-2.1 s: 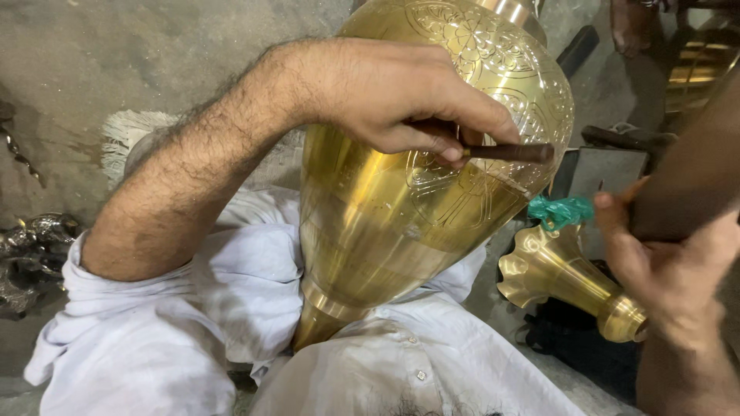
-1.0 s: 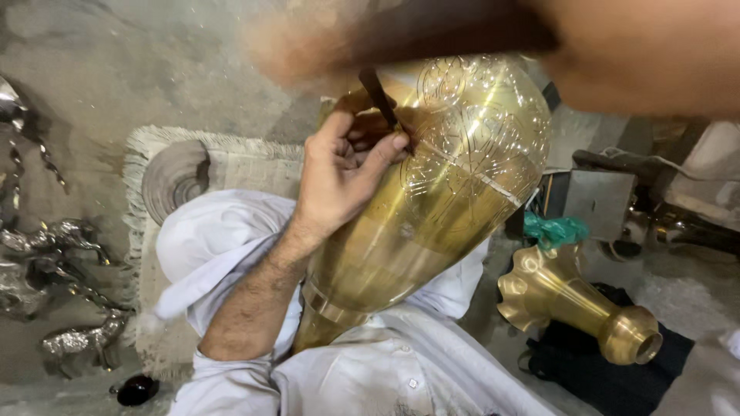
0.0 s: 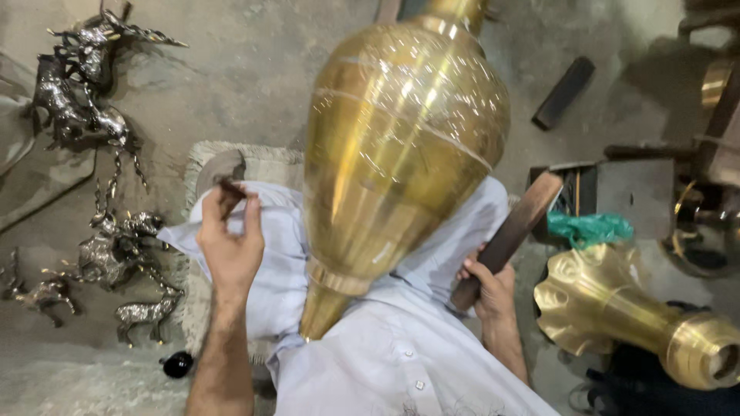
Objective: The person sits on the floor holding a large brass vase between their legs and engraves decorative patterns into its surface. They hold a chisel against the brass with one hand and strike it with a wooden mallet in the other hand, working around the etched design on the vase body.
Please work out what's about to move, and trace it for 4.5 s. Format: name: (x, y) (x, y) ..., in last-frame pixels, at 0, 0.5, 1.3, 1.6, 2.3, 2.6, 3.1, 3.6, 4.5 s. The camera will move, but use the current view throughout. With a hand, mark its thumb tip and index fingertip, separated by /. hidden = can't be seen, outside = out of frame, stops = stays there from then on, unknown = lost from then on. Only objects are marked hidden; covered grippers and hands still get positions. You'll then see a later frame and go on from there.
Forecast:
small dark metal chisel: (235, 190) (309, 146) (424, 95) (439, 104) (446, 102) (437, 99) (428, 100) (427, 97) (426, 107)
flat wooden mallet: (509, 238) (508, 209) (540, 172) (523, 139) (589, 78) (582, 74) (502, 73) (512, 65) (528, 66)
left hand: (255, 197)/(237, 183) (335, 157)/(316, 128) (415, 126)/(422, 81) (422, 134)/(439, 93) (430, 134)/(444, 98) (424, 134)/(429, 92) (419, 133)/(415, 100) (419, 133)/(420, 101) (419, 140)/(425, 100)
right hand: (466, 256)/(479, 241) (463, 242)/(474, 222) (503, 221)/(527, 200) (535, 189)/(563, 161) (549, 119)/(583, 78) (533, 109)/(564, 70) (537, 104)/(550, 44) (533, 100)/(535, 53) (530, 110)/(533, 57)

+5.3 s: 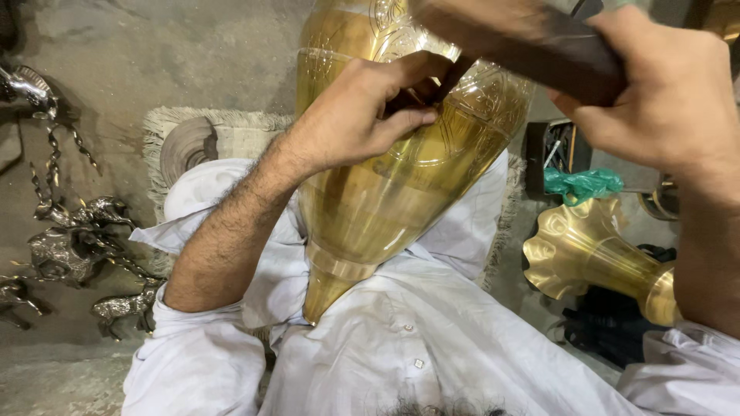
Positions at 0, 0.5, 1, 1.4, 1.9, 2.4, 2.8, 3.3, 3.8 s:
small dark metal chisel: (452, 79) (464, 93) (473, 125) (479, 145) (478, 151) (476, 157) (475, 157) (466, 146) (459, 121)
flat wooden mallet: (520, 44) (617, 65) (647, 110) (620, 160) (622, 173) (536, 169) (569, 180) (546, 163) (622, 97)
left hand: (434, 113)/(446, 70) (439, 127)/(468, 81) (444, 145)/(486, 116) (441, 160)/(474, 141) (438, 161)/(475, 149) (434, 161)/(475, 154) (432, 160)/(470, 154) (429, 158)/(467, 137) (425, 142)/(463, 113)
right hand: (563, 89)/(592, 33) (556, 115)/(597, 87) (535, 154)/(570, 135) (524, 170)/(553, 165) (517, 178)/(549, 172) (513, 177)/(538, 177) (511, 178)/(543, 175) (517, 179)/(549, 167) (544, 150)/(583, 132)

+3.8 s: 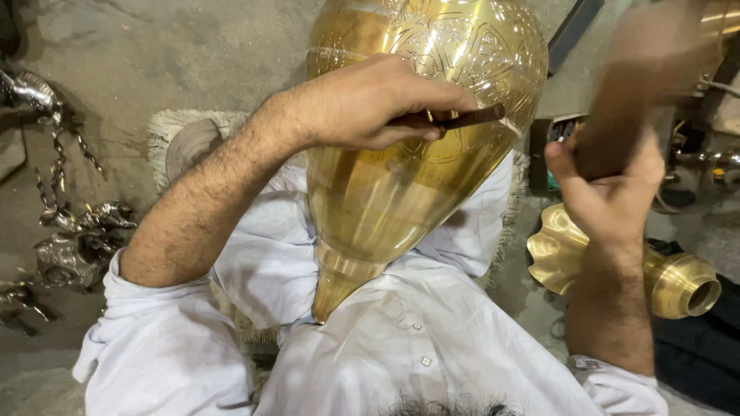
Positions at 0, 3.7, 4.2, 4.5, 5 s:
small dark metal chisel: (468, 119) (365, 116) (374, 110) (399, 110) (441, 116)
flat wooden mallet: (630, 92) (337, 36) (338, 40) (404, 57) (514, 76)
left hand: (434, 141)/(472, 111) (384, 137)/(366, 106) (380, 138)/(373, 111) (398, 137)/(390, 97) (416, 147)/(441, 109)
right hand: (552, 146)/(590, 129) (459, 52)/(466, 44) (465, 58)/(464, 46) (515, 74)/(517, 51) (540, 120)/(564, 75)

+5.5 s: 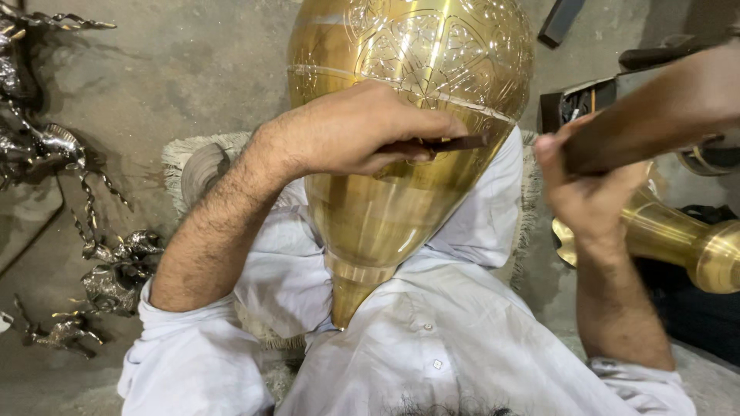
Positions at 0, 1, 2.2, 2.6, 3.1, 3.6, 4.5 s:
small dark metal chisel: (453, 144) (465, 170) (421, 115) (356, 125) (356, 137) (365, 123) (454, 83)
flat wooden mallet: (653, 113) (512, 184) (625, 60) (460, 35) (359, 70) (381, 43) (640, 106)
left hand: (421, 161)/(464, 136) (432, 176)/(482, 167) (406, 147)/(423, 96) (376, 146)/(356, 115) (371, 152)/(350, 142) (378, 147)/(359, 122) (430, 117)/(454, 63)
right hand: (545, 144)/(570, 127) (493, 206)/(520, 207) (564, 124)/(595, 78) (559, 32)/(546, 6) (470, 14)/(420, 7) (508, 30)/(479, 3) (589, 102)/(625, 80)

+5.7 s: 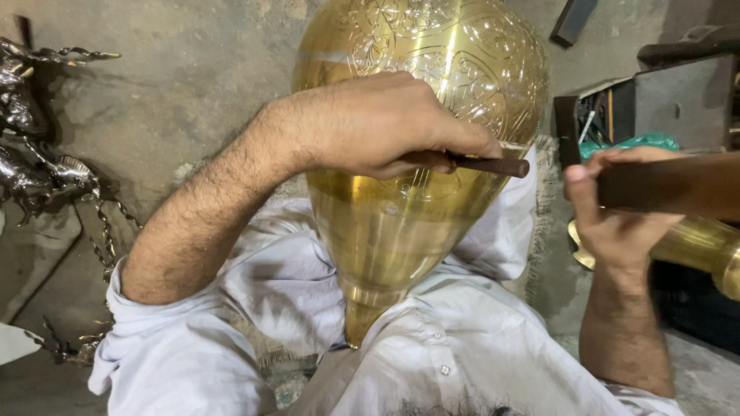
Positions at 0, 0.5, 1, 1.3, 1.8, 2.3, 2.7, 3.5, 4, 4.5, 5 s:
small dark metal chisel: (488, 165) (482, 168) (478, 162) (477, 149) (462, 125) (441, 106) (419, 86) (397, 79) (405, 87) (428, 104) (453, 120)
flat wooden mallet: (671, 187) (567, 179) (604, 169) (688, 142) (587, 99) (551, 53) (573, 4) outside outside outside (623, 66)
left hand: (451, 176)/(499, 156) (443, 177)/(494, 159) (443, 174)/(494, 150) (438, 166)/(483, 138) (433, 152)/(472, 112) (418, 133)/(442, 86) (411, 129)/(411, 70) (399, 122)/(388, 69) (406, 126)/(398, 67) (417, 140)/(419, 88) (431, 153)/(453, 107)
right hand: (575, 170)/(606, 158) (565, 173)/(593, 170) (584, 169)/(609, 149) (588, 148)/(615, 139) (589, 127)/(620, 105) (590, 89)/(606, 44) (599, 41)/outside (571, 12)/outside (568, 21)/outside (582, 36)/(604, 15) (600, 85)/(630, 64)

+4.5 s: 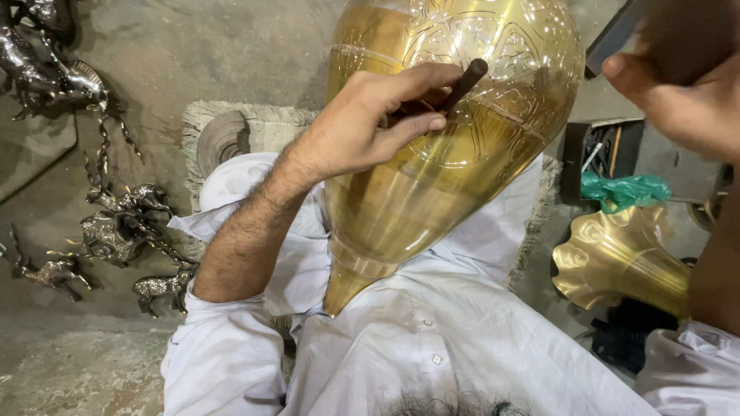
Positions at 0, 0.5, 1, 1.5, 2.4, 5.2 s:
small dark metal chisel: (460, 89) (481, 108) (486, 146) (488, 176) (487, 164) (371, 101)
flat wooden mallet: (682, 37) (643, 100) (590, 157) (593, 203) (677, 203) hidden
left hand: (441, 123)/(456, 71) (451, 138)/(485, 94) (451, 160)/(506, 133) (451, 177)/(497, 174) (450, 166)/(501, 159) (401, 96)/(371, 61)
right hand: (610, 66)/(635, 50) (618, 114)/(650, 98) (611, 156)/(639, 144) (585, 171)/(625, 169) (574, 183)/(604, 176) unknown

